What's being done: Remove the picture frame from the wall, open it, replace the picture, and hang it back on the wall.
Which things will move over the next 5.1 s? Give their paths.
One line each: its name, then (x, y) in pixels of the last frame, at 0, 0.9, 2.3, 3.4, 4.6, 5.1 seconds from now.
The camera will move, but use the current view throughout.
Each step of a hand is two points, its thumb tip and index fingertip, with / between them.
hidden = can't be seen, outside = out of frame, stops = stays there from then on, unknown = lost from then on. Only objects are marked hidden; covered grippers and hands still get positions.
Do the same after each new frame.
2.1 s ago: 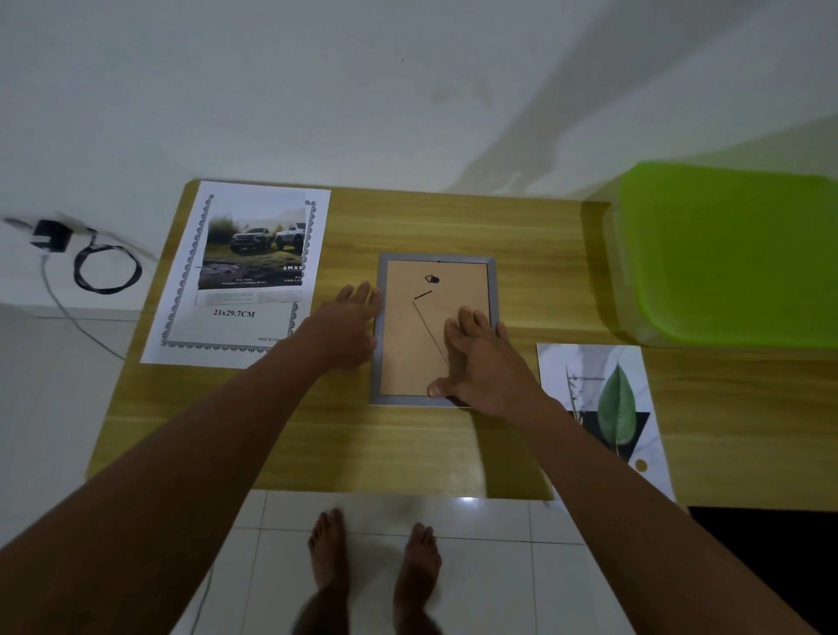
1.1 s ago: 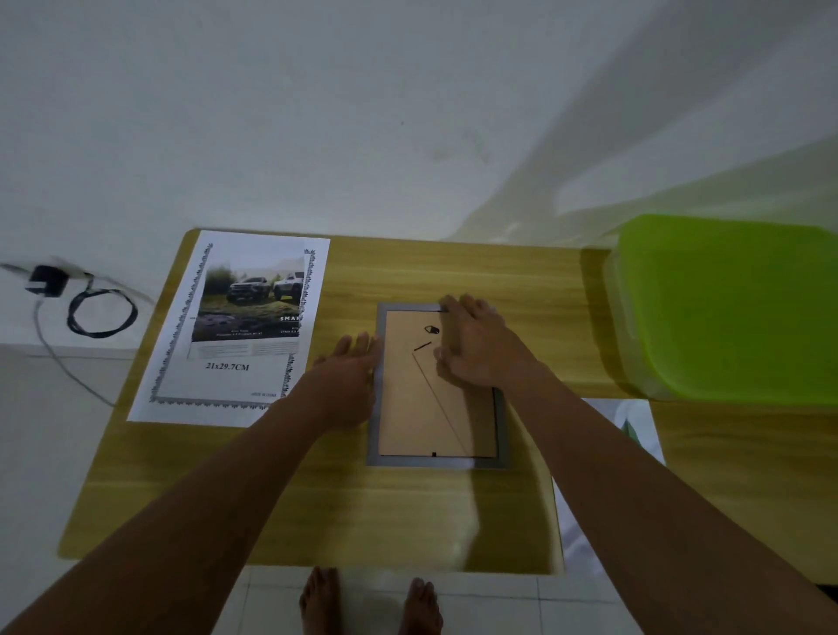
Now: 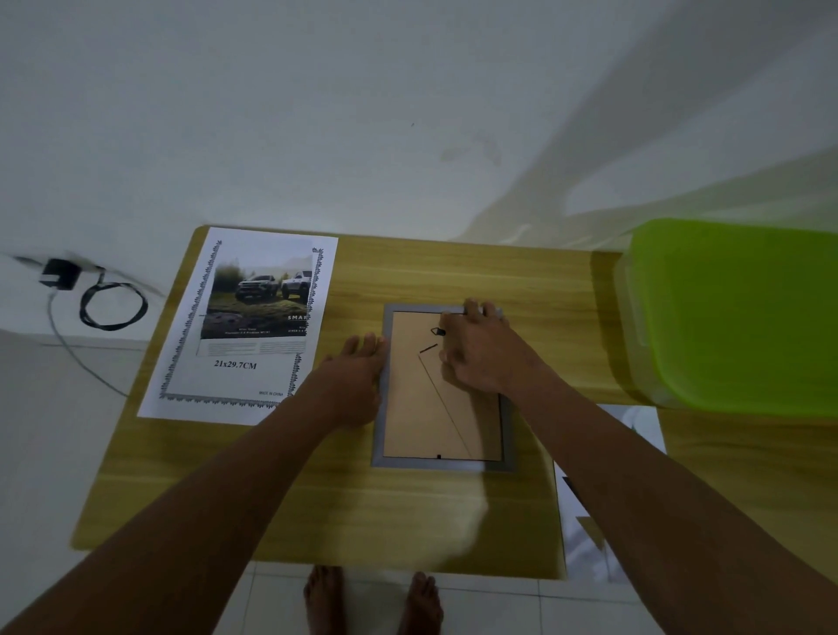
small gray picture frame with article: (443, 386) (443, 386) (443, 386) (443, 385) (524, 380) (605, 361)
left hand: (376, 388)/(383, 332) (378, 390)/(382, 333) (378, 391)/(383, 335) (381, 393)/(382, 376) (457, 449)/(474, 281) (624, 508)/(618, 316)
right hand: (445, 353)/(449, 321) (465, 406)/(497, 369) (475, 421)/(497, 393) (492, 413)/(501, 393) (522, 269)/(558, 217) outside

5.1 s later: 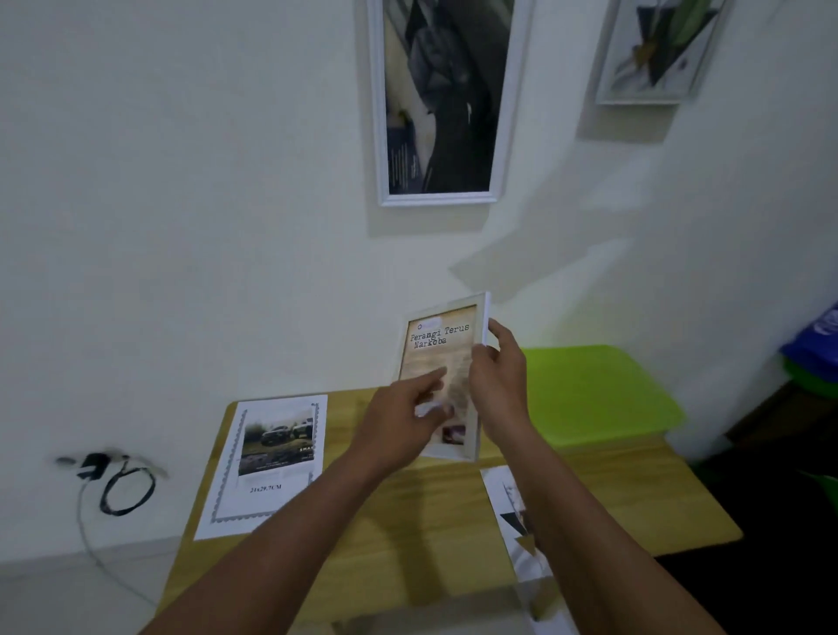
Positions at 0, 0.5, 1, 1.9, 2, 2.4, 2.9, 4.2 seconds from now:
small gray picture frame with article: (441, 373) (379, 307) (237, 150) outside outside outside stops
left hand: (452, 406)/(441, 362) (327, 308)/(305, 255) (176, 149)/(133, 73) outside outside outside outside outside
right hand: (481, 348)/(483, 317) (442, 274)/(436, 239) (304, 116)/(300, 61) outside outside outside outside outside

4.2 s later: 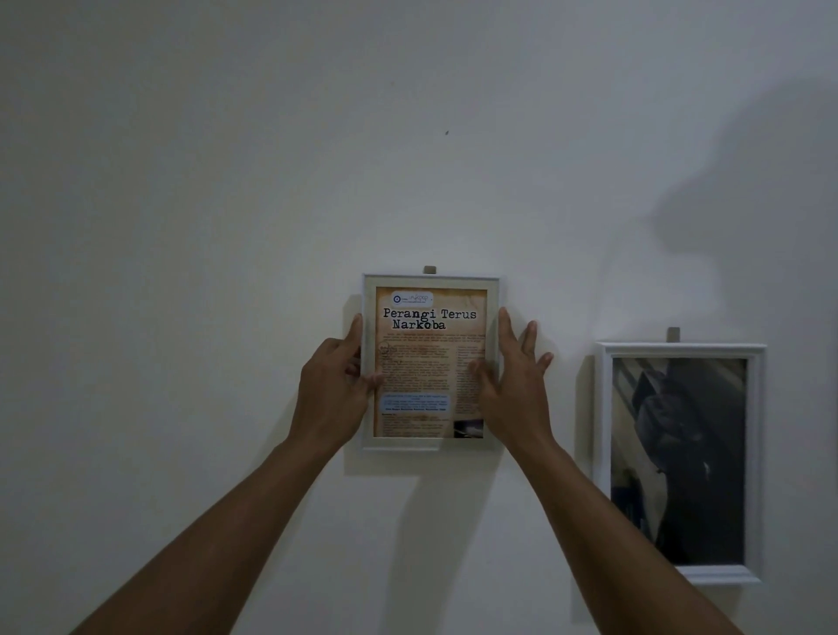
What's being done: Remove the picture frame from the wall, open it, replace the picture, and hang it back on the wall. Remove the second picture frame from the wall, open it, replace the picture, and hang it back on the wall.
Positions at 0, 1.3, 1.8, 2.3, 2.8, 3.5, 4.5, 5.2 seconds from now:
left hand: (376, 370)/(354, 309) (378, 362)/(352, 305) (373, 367)/(349, 310) (382, 372)/(359, 311) (384, 372)/(354, 312) (382, 374)/(348, 318) (541, 431)/(529, 411) (624, 475)/(606, 425)
right hand: (479, 360)/(511, 309) (480, 350)/(511, 297) (474, 357)/(506, 308) (478, 353)/(507, 306) (475, 351)/(507, 311) (479, 349)/(508, 308) (588, 380)/(605, 346) (742, 470)/(771, 417)

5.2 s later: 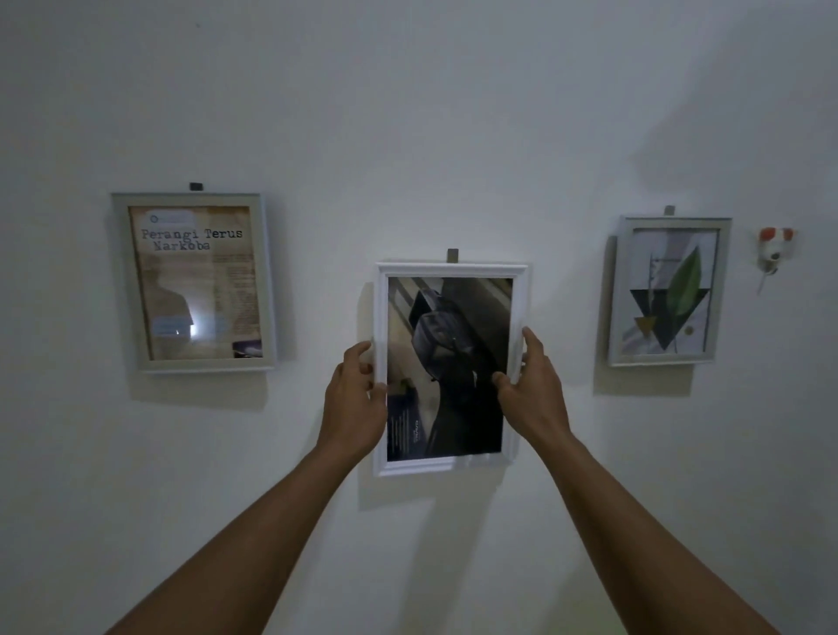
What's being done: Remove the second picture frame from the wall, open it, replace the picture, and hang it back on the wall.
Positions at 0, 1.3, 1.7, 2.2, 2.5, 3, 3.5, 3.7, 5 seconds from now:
large white picture frame: (448, 367) (411, 576) outside outside outside outside outside outside outside
double-sided Hilux truck poster: (448, 367) (412, 573) outside outside outside hidden hidden hidden hidden
left hand: (383, 383)/(373, 340) (295, 574)/(295, 507) outside outside outside outside outside outside outside
right hand: (493, 375)/(527, 329) (505, 556)/(520, 466) outside outside outside outside outside outside outside

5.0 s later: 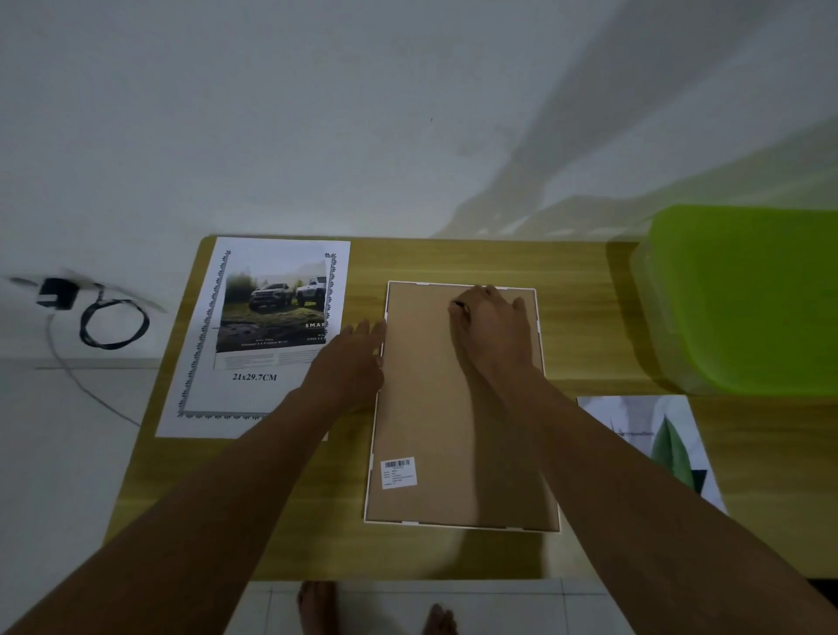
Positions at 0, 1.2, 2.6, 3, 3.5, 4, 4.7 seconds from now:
brown backing board with barcode sticker: (461, 402) (461, 402) (455, 390) (455, 380) (454, 369) (563, 355) (767, 315)
left hand: (378, 355)/(382, 315) (408, 362)/(379, 313) (413, 355)/(400, 293) (409, 343)/(383, 273) (398, 329)/(376, 283) (497, 321)/(471, 253) (726, 329)/(713, 267)
right hand: (459, 306)/(459, 313) (461, 302)/(467, 298) (502, 322)/(544, 279) (505, 329)/(537, 286) (517, 342)/(539, 308) (649, 368)/(689, 313) (837, 325)/outside

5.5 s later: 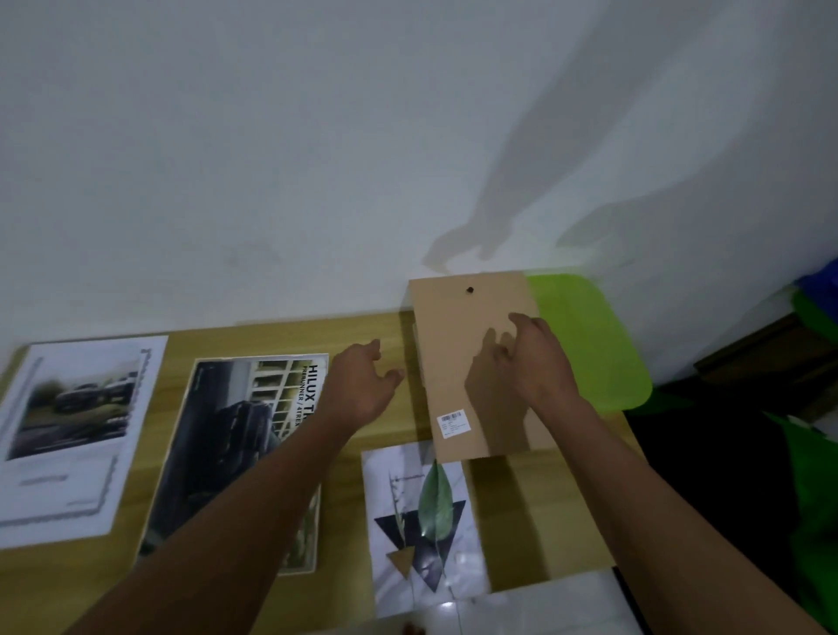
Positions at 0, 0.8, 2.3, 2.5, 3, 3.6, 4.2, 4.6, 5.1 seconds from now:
double-sided Hilux truck poster: (238, 452) (238, 452) (238, 452) (238, 452) (239, 454) (238, 441) (163, 431) (171, 436) (304, 577)
left hand: (403, 367)/(376, 338) (193, 521)/(179, 471) (214, 519)/(164, 455) (213, 516)/(160, 455) (213, 513)/(164, 455) (151, 458)/(138, 431) (90, 463)/(62, 384) (139, 545)/(141, 438) (207, 600)/(198, 509)
right hand: (502, 346)/(513, 315) (257, 508)/(279, 456) (264, 483)/(281, 427) (260, 479)/(285, 424) (269, 451)/(297, 408) (281, 438)/(285, 382) (130, 374)/(177, 346) (222, 404)/(225, 343) (392, 528)/(389, 472)

